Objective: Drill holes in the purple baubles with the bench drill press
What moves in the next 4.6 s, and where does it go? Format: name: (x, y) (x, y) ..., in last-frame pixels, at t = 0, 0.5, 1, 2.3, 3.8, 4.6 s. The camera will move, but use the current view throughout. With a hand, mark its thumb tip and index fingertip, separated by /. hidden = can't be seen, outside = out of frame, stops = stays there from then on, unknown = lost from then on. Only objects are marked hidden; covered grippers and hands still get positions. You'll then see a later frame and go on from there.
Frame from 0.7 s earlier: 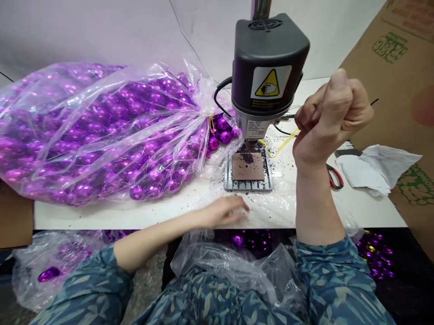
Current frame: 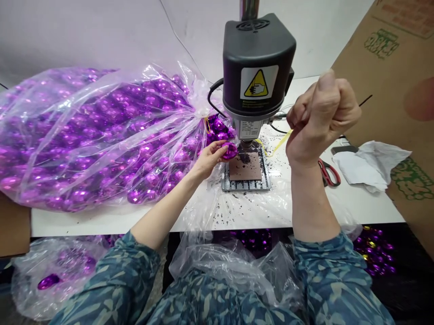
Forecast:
drill press lever with red knob: (293, 115) (293, 116) (292, 117) (288, 125) (294, 115) (295, 117)
shiny purple bauble: (229, 151) (239, 160) (246, 163) (245, 163) hidden hidden
shiny purple bauble: hidden hidden hidden hidden (230, 158) (241, 161)
left hand: (227, 145)/(227, 142) (241, 164)/(238, 153) (249, 170)/(244, 155) (249, 169)/(242, 155) (230, 156)/(230, 150) (244, 166)/(239, 155)
right hand: (335, 72)/(310, 119) (334, 76)/(309, 117) (334, 81)/(309, 125) (313, 108)/(301, 143) (334, 74)/(307, 117) (342, 78)/(310, 117)

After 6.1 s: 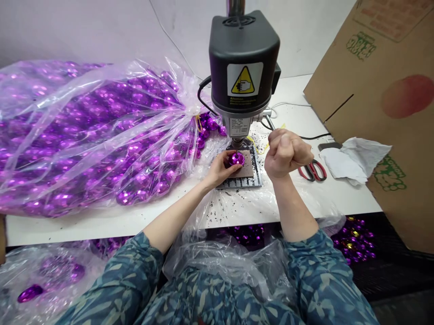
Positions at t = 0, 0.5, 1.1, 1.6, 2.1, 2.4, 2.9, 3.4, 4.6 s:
drill press lever with red knob: (273, 129) (280, 108) (280, 106) (279, 109) (279, 110) (280, 110) (279, 111) (279, 110) (279, 114)
shiny purple bauble: (237, 160) (246, 230) hidden hidden hidden hidden hidden hidden hidden
shiny purple bauble: hidden hidden hidden (218, 158) (219, 158) (229, 154) (235, 157) (238, 159) (236, 154)
left hand: (242, 165)/(236, 152) (251, 247)/(252, 226) (203, 146)/(208, 140) (223, 163)/(224, 161) (219, 155)/(217, 149) (230, 157)/(225, 147) (236, 165)/(234, 151) (242, 166)/(233, 153) (158, 181)/(143, 186)
right hand: (285, 134)/(284, 154) (332, 50)/(301, 98) (322, 49)/(302, 100) (320, 58)/(300, 103) (319, 59)/(301, 104) (319, 60)/(294, 102) (323, 62)/(296, 102) (326, 64)/(297, 103) (303, 80)/(296, 126)

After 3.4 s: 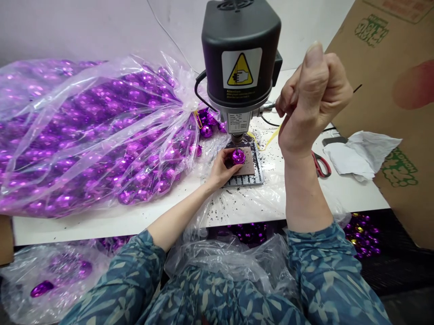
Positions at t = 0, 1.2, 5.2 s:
drill press lever with red knob: (280, 105) (280, 109) (312, 89)
left hand: (243, 165)/(234, 151) (157, 182)/(141, 187) (226, 246)/(236, 254)
right hand: (334, 48)/(299, 96) (306, 69)/(298, 122) (349, 54)/(300, 69)

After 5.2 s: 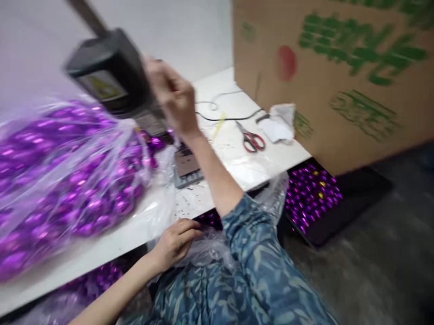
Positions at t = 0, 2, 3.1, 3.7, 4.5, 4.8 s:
drill press lever with red knob: (157, 83) hidden (165, 97) hidden hidden (165, 89)
shiny purple bauble: hidden hidden (147, 158) hidden hidden (162, 175)
left hand: (189, 234)/(202, 238) (151, 180)/(158, 177) (136, 152)/(146, 147) unknown

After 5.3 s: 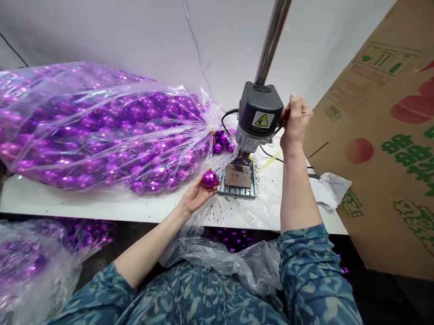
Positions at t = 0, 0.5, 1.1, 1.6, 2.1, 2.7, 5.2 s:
shiny purple bauble: (210, 180) (219, 186) (232, 210) (185, 204) (186, 204) (189, 209) hidden
left hand: (206, 174)/(214, 170) (214, 175)/(224, 187) (229, 199)/(243, 204) (191, 204)/(188, 195) (189, 204)/(188, 197) (187, 210)/(190, 204) unknown
right hand: (302, 88)/(287, 112) (285, 126)/(299, 115) (259, 231)/(255, 226) (261, 214)/(264, 209) (257, 215)/(261, 211) (259, 217)/(261, 213) unknown

